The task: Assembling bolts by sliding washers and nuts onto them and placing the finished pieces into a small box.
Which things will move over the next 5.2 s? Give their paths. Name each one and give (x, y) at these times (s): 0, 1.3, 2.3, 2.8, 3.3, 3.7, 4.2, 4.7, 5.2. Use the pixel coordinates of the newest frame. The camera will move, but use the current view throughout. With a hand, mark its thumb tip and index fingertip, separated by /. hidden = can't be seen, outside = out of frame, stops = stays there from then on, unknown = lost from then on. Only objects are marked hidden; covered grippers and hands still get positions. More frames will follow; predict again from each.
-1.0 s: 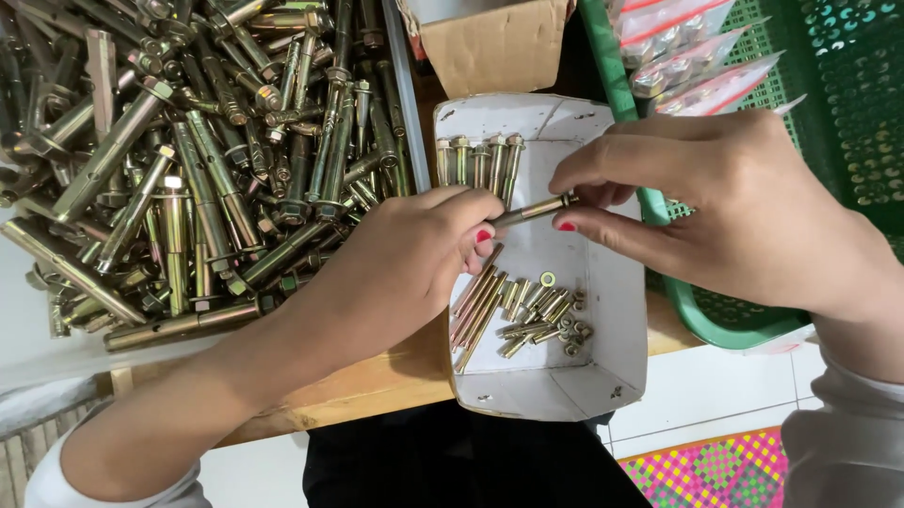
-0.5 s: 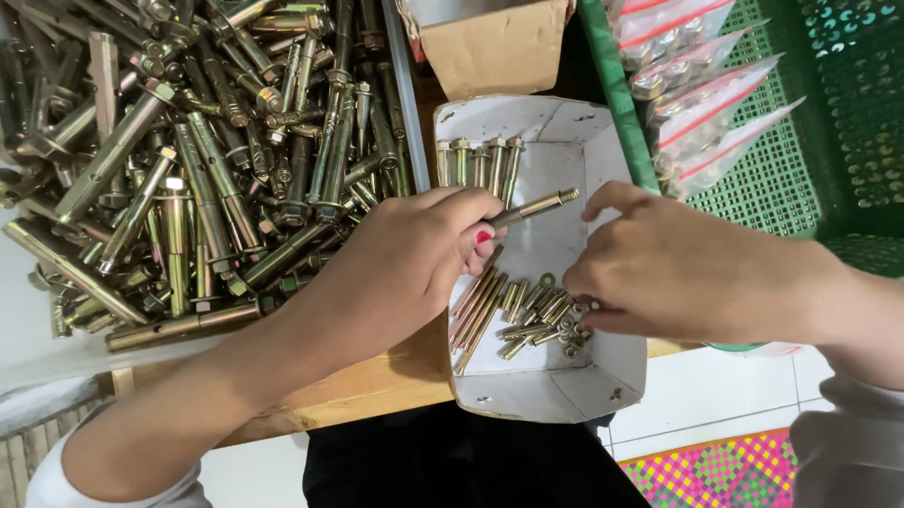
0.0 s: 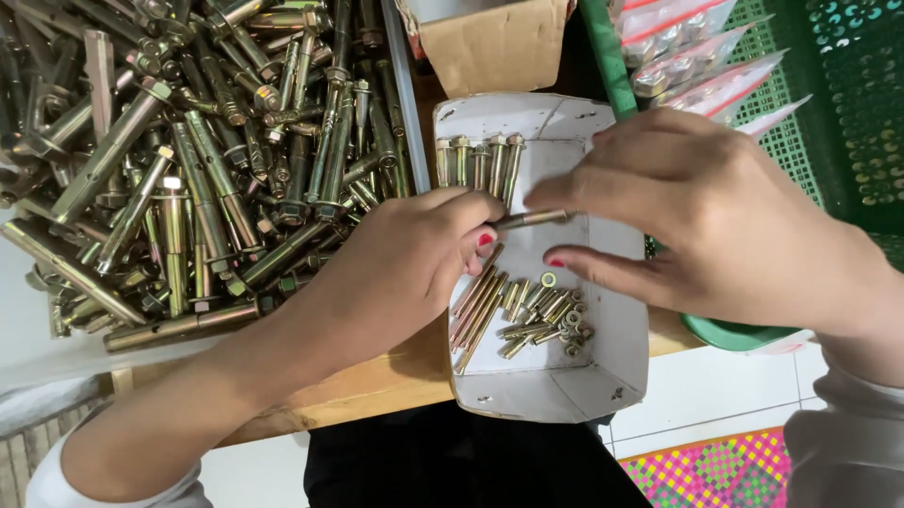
gold threaded bolt: (520, 220) (538, 206) (524, 199) (518, 184) (509, 232) hidden hidden hidden hidden
short metal sleeve: (537, 217) (509, 216) (580, 224) hidden hidden hidden hidden hidden hidden
left hand: (470, 245)/(489, 238) (487, 234)/(500, 231) (471, 230)/(498, 207) (471, 215)/(481, 179) (492, 232)/(474, 215) (505, 255)/(484, 196) (490, 242)/(488, 197) (490, 237)/(492, 198) (267, 176)/(285, 141)
right hand: (574, 248)/(551, 196) (599, 213)/(571, 167) (617, 225)/(619, 208) (556, 274)/(578, 251) (550, 229)/(546, 218) (541, 277)/(540, 279) (492, 301)/(475, 292) (502, 318)/(482, 309) (496, 274)/(481, 260)

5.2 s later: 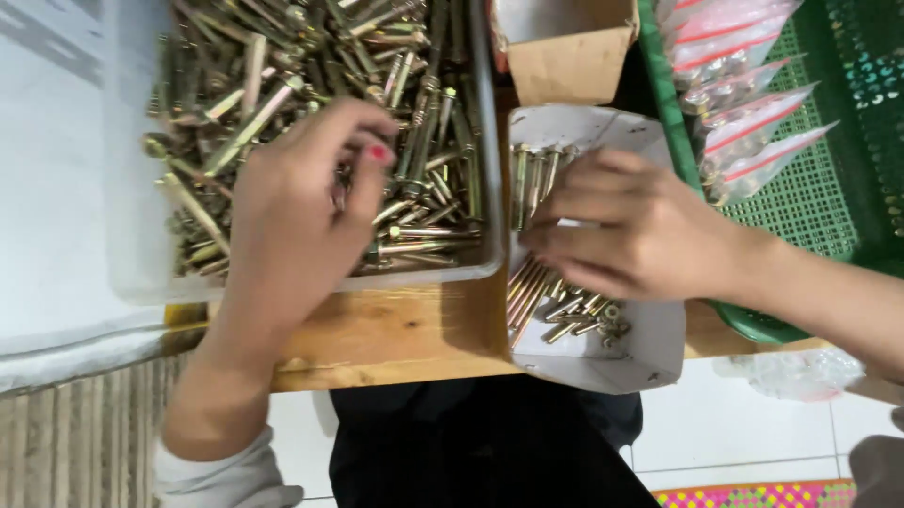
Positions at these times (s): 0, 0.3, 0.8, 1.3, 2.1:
left hand: (376, 151)/(396, 124) (287, 141)/(334, 111) (305, 136)/(317, 89) (317, 128)/(326, 77) (329, 98)/(316, 65)
right hand: (543, 255)/(532, 242) (456, 175)/(428, 160) (394, 139)/(362, 122) (411, 106)/(370, 104) (400, 100)/(380, 84)

